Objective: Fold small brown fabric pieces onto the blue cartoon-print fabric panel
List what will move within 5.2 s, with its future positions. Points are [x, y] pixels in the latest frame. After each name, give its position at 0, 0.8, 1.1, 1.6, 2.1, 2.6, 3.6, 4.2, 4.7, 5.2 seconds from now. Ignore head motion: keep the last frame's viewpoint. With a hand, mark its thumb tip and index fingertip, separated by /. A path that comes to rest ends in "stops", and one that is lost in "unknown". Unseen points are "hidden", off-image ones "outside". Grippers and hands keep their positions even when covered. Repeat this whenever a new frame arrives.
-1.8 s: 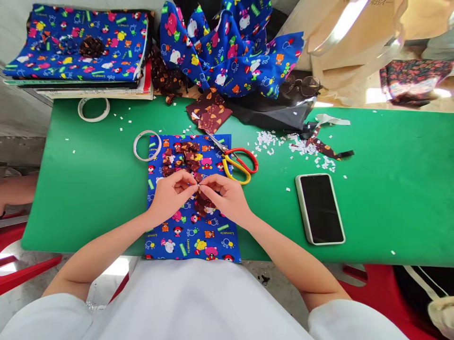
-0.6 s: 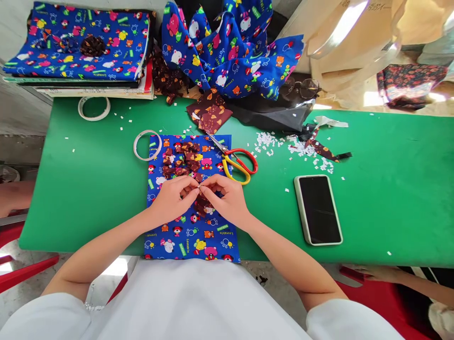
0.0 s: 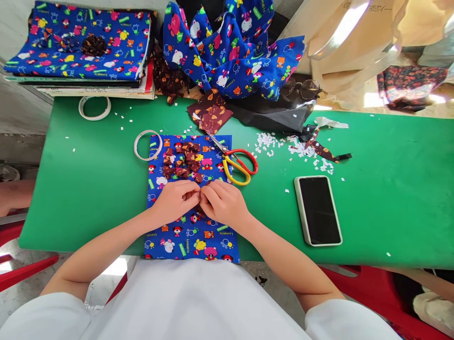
right hand: [202, 193]/[203, 201] [205, 193]/[203, 200] [205, 192]/[203, 197] [205, 192]/[208, 198] [204, 194]/[209, 199] [204, 194]/[207, 199] [202, 192]/[203, 194] [267, 142]/[265, 145] [258, 146]/[253, 157] [205, 183]/[201, 185]

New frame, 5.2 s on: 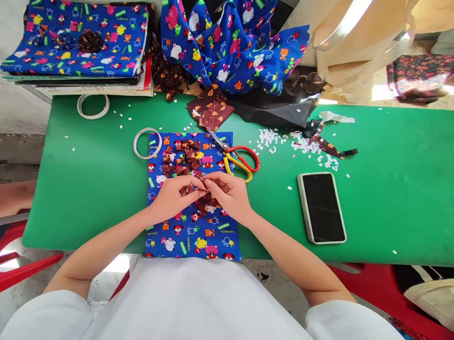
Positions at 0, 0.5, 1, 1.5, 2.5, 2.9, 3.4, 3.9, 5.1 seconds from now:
red and yellow scissors: [236, 156] [236, 156] [236, 156] [236, 156] [232, 156] [232, 155] [235, 150] [222, 162] [211, 170]
white tape roll: [148, 144] [148, 144] [148, 144] [148, 144] [148, 144] [149, 141] [153, 138] [170, 141] [174, 146]
small brown fabric piece: [204, 187] [202, 182] [200, 181] [199, 181] [174, 161] hidden hidden hidden hidden
left hand: [204, 192]/[204, 192] [201, 186]/[197, 189] [200, 185]/[196, 189] [200, 187]/[198, 191] [177, 161]/[178, 158] [157, 155]/[158, 149] [158, 153]/[161, 149] [173, 159]/[173, 149] [178, 165]/[178, 161]
right hand: [205, 182]/[202, 184] [205, 183]/[202, 184] [205, 185]/[200, 186] [203, 189]/[202, 190] [229, 161]/[228, 160] [235, 163]/[235, 155] [236, 161]/[237, 153] [219, 169]/[224, 161] [212, 177]/[215, 168]

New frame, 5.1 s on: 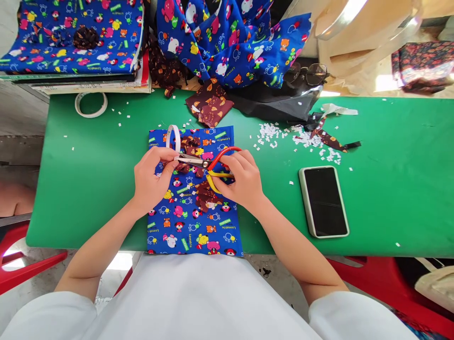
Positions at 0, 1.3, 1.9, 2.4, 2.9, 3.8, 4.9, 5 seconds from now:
red and yellow scissors: [211, 166] [212, 166] [228, 149] [232, 152] stops
white tape roll: [173, 143] [172, 143] [149, 142] stops
left hand: [178, 162]/[177, 158] [176, 160]/[178, 158] [161, 153]/[164, 146] [192, 176]/[196, 177] [197, 182]/[198, 183] stops
right hand: [212, 173]/[215, 164] [213, 172]/[217, 166] [228, 157]/[231, 149] [206, 185]/[202, 182] [204, 186]/[203, 188] [206, 186]/[201, 187] [204, 186]/[209, 190] [206, 184]/[210, 188]

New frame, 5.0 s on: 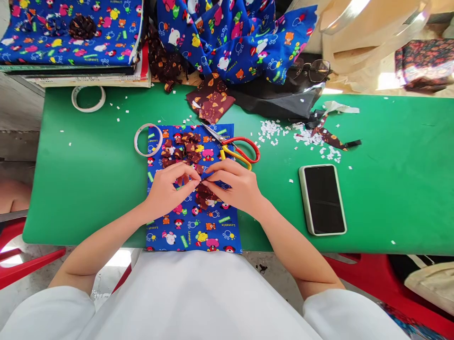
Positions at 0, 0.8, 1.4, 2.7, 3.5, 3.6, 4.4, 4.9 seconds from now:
right hand: [206, 181]/[210, 185] [202, 183]/[207, 190] [200, 185]/[201, 178] [202, 182]/[204, 182] [204, 182]/[200, 185] stops

